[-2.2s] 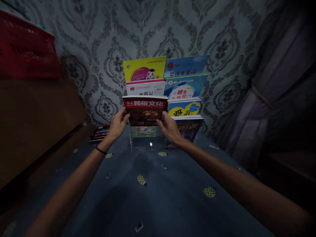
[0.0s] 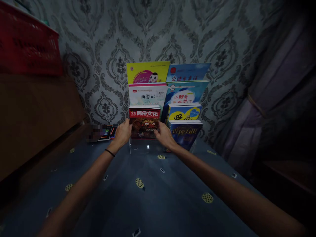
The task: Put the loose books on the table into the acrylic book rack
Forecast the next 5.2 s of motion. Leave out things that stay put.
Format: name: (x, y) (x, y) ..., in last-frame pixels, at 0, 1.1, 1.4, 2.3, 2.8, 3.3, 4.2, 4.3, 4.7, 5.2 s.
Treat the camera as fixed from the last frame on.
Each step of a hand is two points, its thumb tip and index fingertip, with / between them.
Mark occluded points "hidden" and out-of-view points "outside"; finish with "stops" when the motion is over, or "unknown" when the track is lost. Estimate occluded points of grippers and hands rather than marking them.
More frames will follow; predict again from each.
orange and black animal book with lion cover: (100, 133) (100, 133) (100, 133) (100, 133) (100, 132) (98, 156) (117, 185) (117, 184) (118, 183) (115, 185)
left hand: (131, 125)/(132, 124) (130, 127)/(130, 124) (130, 128)/(129, 124) (108, 142)/(109, 135) (100, 140)/(103, 135) (108, 164)/(111, 157) (101, 170)/(104, 169) (100, 171)/(104, 169) (99, 169)/(109, 162) (95, 178)/(103, 172)
right hand: (156, 130)/(153, 123) (155, 132)/(154, 122) (155, 132)/(155, 122) (146, 159)/(141, 152) (141, 171)/(135, 169) (140, 173)/(134, 172) (136, 179)/(130, 179) stops

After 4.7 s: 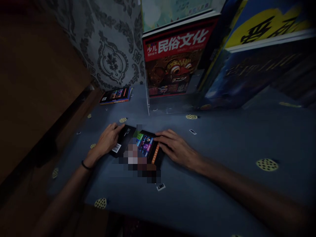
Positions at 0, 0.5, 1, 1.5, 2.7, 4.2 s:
orange and black animal book with lion cover: (137, 146) (134, 149) (132, 155) (141, 151) (144, 154) (134, 156)
left hand: (117, 133)/(126, 126) (113, 141)/(121, 135) (101, 158)/(112, 150) (120, 145)/(122, 136) (152, 170)/(164, 161) (127, 174)/(129, 161)
right hand: (159, 143)/(151, 141) (158, 144)/(150, 141) (158, 143)/(150, 141) (164, 134)/(156, 131) (163, 135)/(156, 132) (156, 148)/(149, 143)

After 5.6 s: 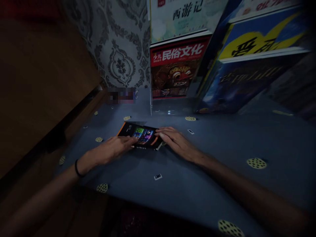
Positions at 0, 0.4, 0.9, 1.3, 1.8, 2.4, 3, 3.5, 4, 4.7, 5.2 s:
orange and black animal book with lion cover: (141, 136) (146, 121) (144, 134) (145, 144) (146, 144) (143, 142) (138, 144) (140, 145) stops
left hand: (130, 146)/(140, 141) (131, 123)/(127, 131) (131, 125)/(131, 130) (125, 135)/(124, 139) (127, 131)/(129, 128) (128, 131)/(130, 127) (126, 130)/(130, 126) (127, 130)/(131, 126) (134, 129)/(141, 125) (148, 126)/(156, 122) (148, 128)/(155, 125)
right hand: (160, 135)/(153, 136) (162, 130)/(159, 123) (159, 133)/(159, 138) (159, 137)/(156, 136) (156, 158)/(150, 137) (159, 170)/(148, 140) (156, 164)/(146, 142) (155, 148)/(149, 136) (154, 143)/(150, 133) stops

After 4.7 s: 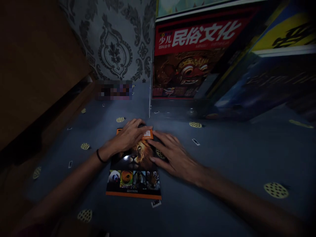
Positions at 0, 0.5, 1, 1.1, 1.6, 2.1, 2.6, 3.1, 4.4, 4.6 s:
left hand: (143, 133)/(153, 128) (144, 136)/(153, 132) (144, 146)/(153, 142) (145, 152)/(154, 147) (143, 198)/(160, 194) (142, 204)/(160, 199) (128, 178)/(137, 169) (116, 158)/(123, 148) (109, 196)/(122, 188) (112, 175)/(116, 157)
right hand: (150, 157)/(146, 143) (151, 157)/(144, 141) (157, 148)/(148, 133) (157, 148)/(147, 136) (153, 155)/(146, 142) (150, 166)/(141, 157) (148, 169)/(139, 159) (147, 169)/(139, 159) (149, 197)/(143, 184) (149, 193)/(145, 172)

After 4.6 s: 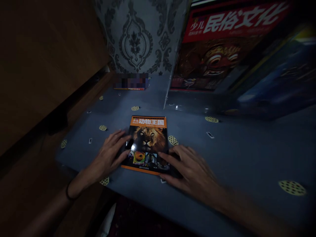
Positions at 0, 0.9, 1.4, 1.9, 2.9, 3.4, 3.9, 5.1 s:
orange and black animal book with lion cover: (148, 143) (146, 140) (152, 127) (154, 112) (150, 120) (152, 116) (159, 111) (170, 104)
left hand: (128, 152)/(132, 138) (135, 134)/(135, 129) (134, 119)/(136, 118) (124, 99)/(135, 99) (126, 104)/(137, 106) unknown
right hand: (161, 171)/(158, 154) (163, 169)/(159, 145) (171, 151)/(166, 135) (174, 134)/(174, 126) (171, 139)/(171, 131) (175, 134)/(176, 128) (188, 126)/(178, 122) (195, 111)/(190, 101)

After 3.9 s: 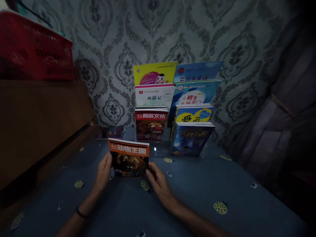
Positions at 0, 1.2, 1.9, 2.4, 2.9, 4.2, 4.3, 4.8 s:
orange and black animal book with lion cover: (129, 159) (137, 152) (137, 153) (136, 153) (135, 157) (143, 155) (141, 155) (138, 151)
left hand: (114, 154)/(118, 154) (121, 154)/(125, 156) (121, 155)/(125, 155) (123, 135)/(125, 137) (139, 120)/(136, 119) (136, 130)/(134, 129) (128, 132)/(130, 137) (125, 155)/(127, 155)
right hand: (146, 169)/(142, 167) (151, 157)/(149, 150) (151, 157)/(148, 151) (151, 158)/(150, 162) (149, 162)/(146, 164) (147, 164)/(152, 171) (147, 162)/(152, 170) (150, 155)/(151, 160)

